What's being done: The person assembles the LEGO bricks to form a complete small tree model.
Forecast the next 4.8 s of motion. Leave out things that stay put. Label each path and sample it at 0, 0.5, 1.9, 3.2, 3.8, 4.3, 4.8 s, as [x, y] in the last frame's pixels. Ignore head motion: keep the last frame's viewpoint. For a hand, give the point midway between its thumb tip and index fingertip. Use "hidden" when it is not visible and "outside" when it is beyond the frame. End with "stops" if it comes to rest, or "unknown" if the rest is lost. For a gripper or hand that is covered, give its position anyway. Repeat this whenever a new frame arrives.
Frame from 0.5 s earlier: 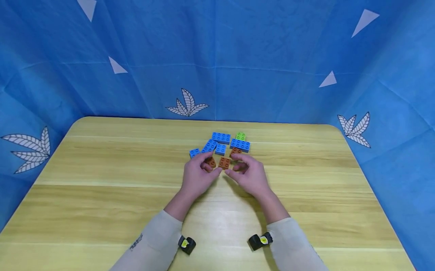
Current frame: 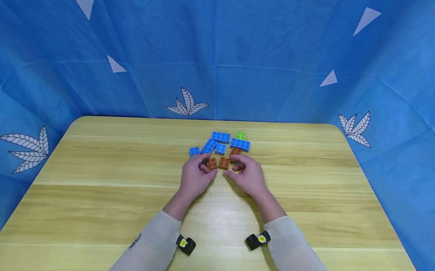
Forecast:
brown square brick: [212, 163] [214, 167] [219, 165] [221, 168] [221, 168] [223, 169] [229, 171]
left hand: [216, 163] [215, 166] [221, 164] [220, 164] [221, 164] [221, 165] [225, 158]

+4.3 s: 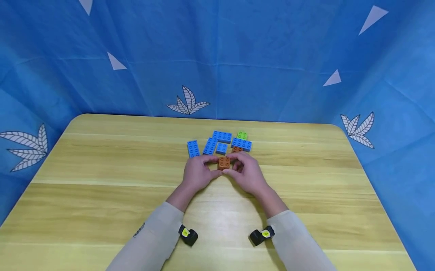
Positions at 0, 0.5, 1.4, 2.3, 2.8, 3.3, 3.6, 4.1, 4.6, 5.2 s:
brown square brick: [224, 169] [231, 171] [236, 173] [236, 173] [236, 173] [236, 173] [235, 172] [230, 169] hidden hidden
brown square brick: [224, 163] [232, 164] [237, 166] [237, 165] [237, 165] [237, 165] [236, 165] [232, 163] stops
brown square brick: [237, 150] [237, 150] [237, 150] [236, 152] [236, 151] [234, 150] [230, 147] [229, 152] [230, 156] [230, 157]
left hand: [223, 165] [226, 157] [237, 148] [237, 150] [237, 149] [236, 149] [231, 146] [231, 152] [231, 156] [232, 158]
right hand: [226, 163] [233, 165] [240, 167] [240, 167] [239, 168] [240, 167] [239, 167] [234, 163] stops

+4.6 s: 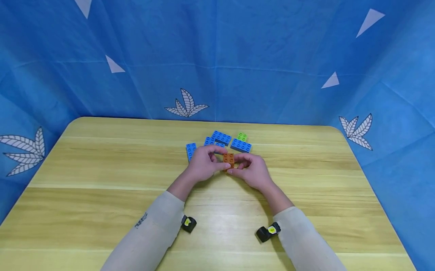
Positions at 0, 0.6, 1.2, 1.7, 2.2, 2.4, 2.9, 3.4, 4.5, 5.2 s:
long blue brick: [190, 151] [190, 151] [190, 151] [191, 151] [192, 150] [190, 150] [187, 153] [186, 152] [216, 151] [219, 155]
left hand: [230, 158] [231, 160] [231, 160] [215, 149] [198, 147] [196, 147] [188, 152] [185, 154] [214, 152] [217, 155]

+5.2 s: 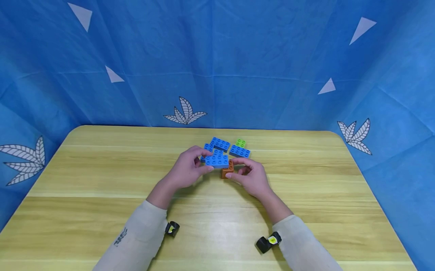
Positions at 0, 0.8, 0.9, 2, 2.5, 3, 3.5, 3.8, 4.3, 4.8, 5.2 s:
right hand: [230, 167] [227, 163] [227, 163] [227, 164] [229, 164] [228, 163] [228, 162] [226, 162] [227, 161] [245, 151] [246, 152]

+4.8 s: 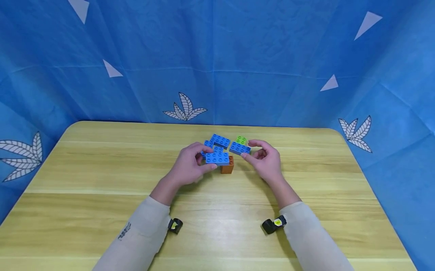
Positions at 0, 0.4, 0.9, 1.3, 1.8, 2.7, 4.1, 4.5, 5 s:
long blue brick: [240, 149] [240, 149] [240, 149] [242, 148] [241, 155] [240, 158] stops
left hand: [217, 158] [217, 158] [217, 159] [217, 158] [217, 158] [234, 155] [234, 159] [230, 152] [203, 135]
right hand: [246, 148] [246, 149] [245, 150] [247, 151] [248, 156] [247, 159] stops

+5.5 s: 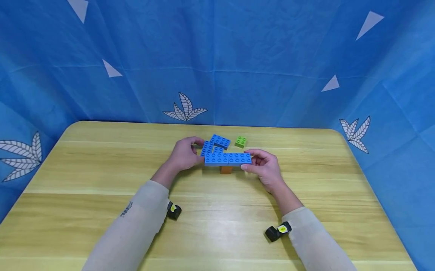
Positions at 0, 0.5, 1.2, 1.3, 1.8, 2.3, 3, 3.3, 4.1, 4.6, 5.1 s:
long blue brick: [207, 148] [206, 147] [202, 146] [202, 145] [211, 140] [220, 149] [224, 153] stops
left hand: [207, 150] [206, 150] [200, 148] [199, 147] [206, 142] [215, 149] [218, 154] stops
right hand: [245, 159] [245, 159] [245, 159] [245, 159] [245, 159] [245, 159] [245, 158] [243, 157] [233, 154] stops

